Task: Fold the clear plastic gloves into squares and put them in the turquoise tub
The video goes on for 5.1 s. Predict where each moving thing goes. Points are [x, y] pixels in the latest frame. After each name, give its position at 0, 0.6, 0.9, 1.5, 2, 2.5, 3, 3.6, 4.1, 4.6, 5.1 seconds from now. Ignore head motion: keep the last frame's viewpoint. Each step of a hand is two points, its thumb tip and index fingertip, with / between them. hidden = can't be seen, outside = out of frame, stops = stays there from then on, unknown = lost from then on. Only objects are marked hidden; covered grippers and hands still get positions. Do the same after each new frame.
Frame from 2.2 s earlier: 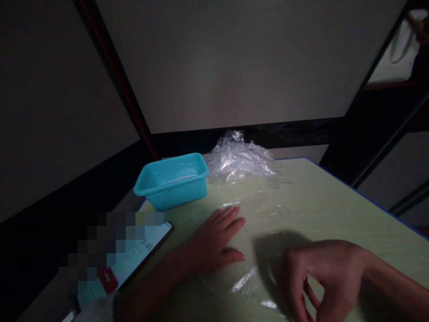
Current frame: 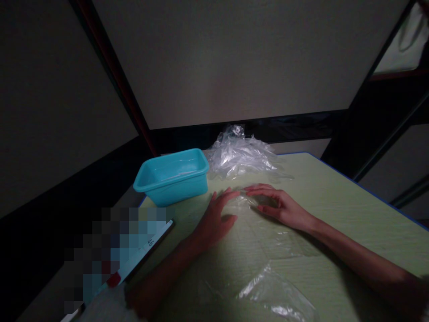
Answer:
clear plastic glove: [247, 245] [246, 244] [246, 246] [250, 242] [246, 243] [245, 243] [245, 243] [247, 241] [248, 243] [258, 250] [269, 254]
left hand: [231, 218]/[241, 195] [238, 225]/[241, 207] [238, 226]/[237, 205] [268, 289]/[263, 233] [249, 242]/[246, 212] [245, 242]/[240, 212] [243, 240]/[236, 209] [231, 228]/[240, 222] [253, 270]/[263, 242] [279, 295]/[293, 258] [235, 220]/[287, 235]
right hand: [255, 206]/[244, 196] [248, 216]/[239, 197] [252, 209]/[247, 191] [253, 207]/[250, 191] [255, 208]/[245, 194] [241, 210]/[236, 191] [259, 205]/[253, 186] [299, 308]/[289, 313] [290, 272]/[278, 282] [267, 227]/[274, 231] [266, 217]/[268, 219]

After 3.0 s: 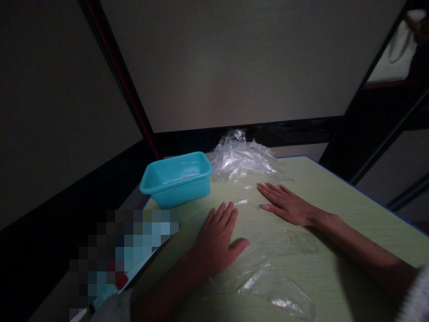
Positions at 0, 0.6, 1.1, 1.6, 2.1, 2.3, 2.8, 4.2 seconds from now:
clear plastic glove: [248, 245] [251, 242] [252, 244] [262, 250] [273, 253] [266, 252] [258, 236] [255, 240]
left hand: [246, 242]/[239, 211] [235, 230]/[243, 224] [257, 270]/[267, 243] [284, 292]/[296, 257] [241, 220]/[291, 235] [221, 201]/[265, 208] [220, 196]/[227, 201] [246, 249]/[244, 221]
right hand: [261, 207]/[255, 189] [303, 306]/[293, 312] [293, 271]/[282, 280] [271, 228]/[277, 232] [270, 218]/[272, 220] [265, 212]/[266, 215] unknown

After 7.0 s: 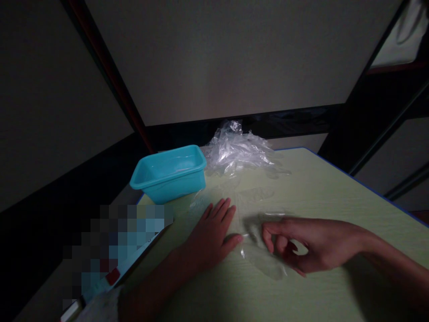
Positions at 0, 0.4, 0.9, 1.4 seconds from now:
left hand: [240, 237]/[236, 210] [241, 240]/[237, 210] [243, 244]/[239, 213] [242, 245]/[246, 219]
right hand: [298, 266]/[276, 258] [305, 266]/[291, 263] [304, 291]/[292, 299] [303, 300]/[292, 304]

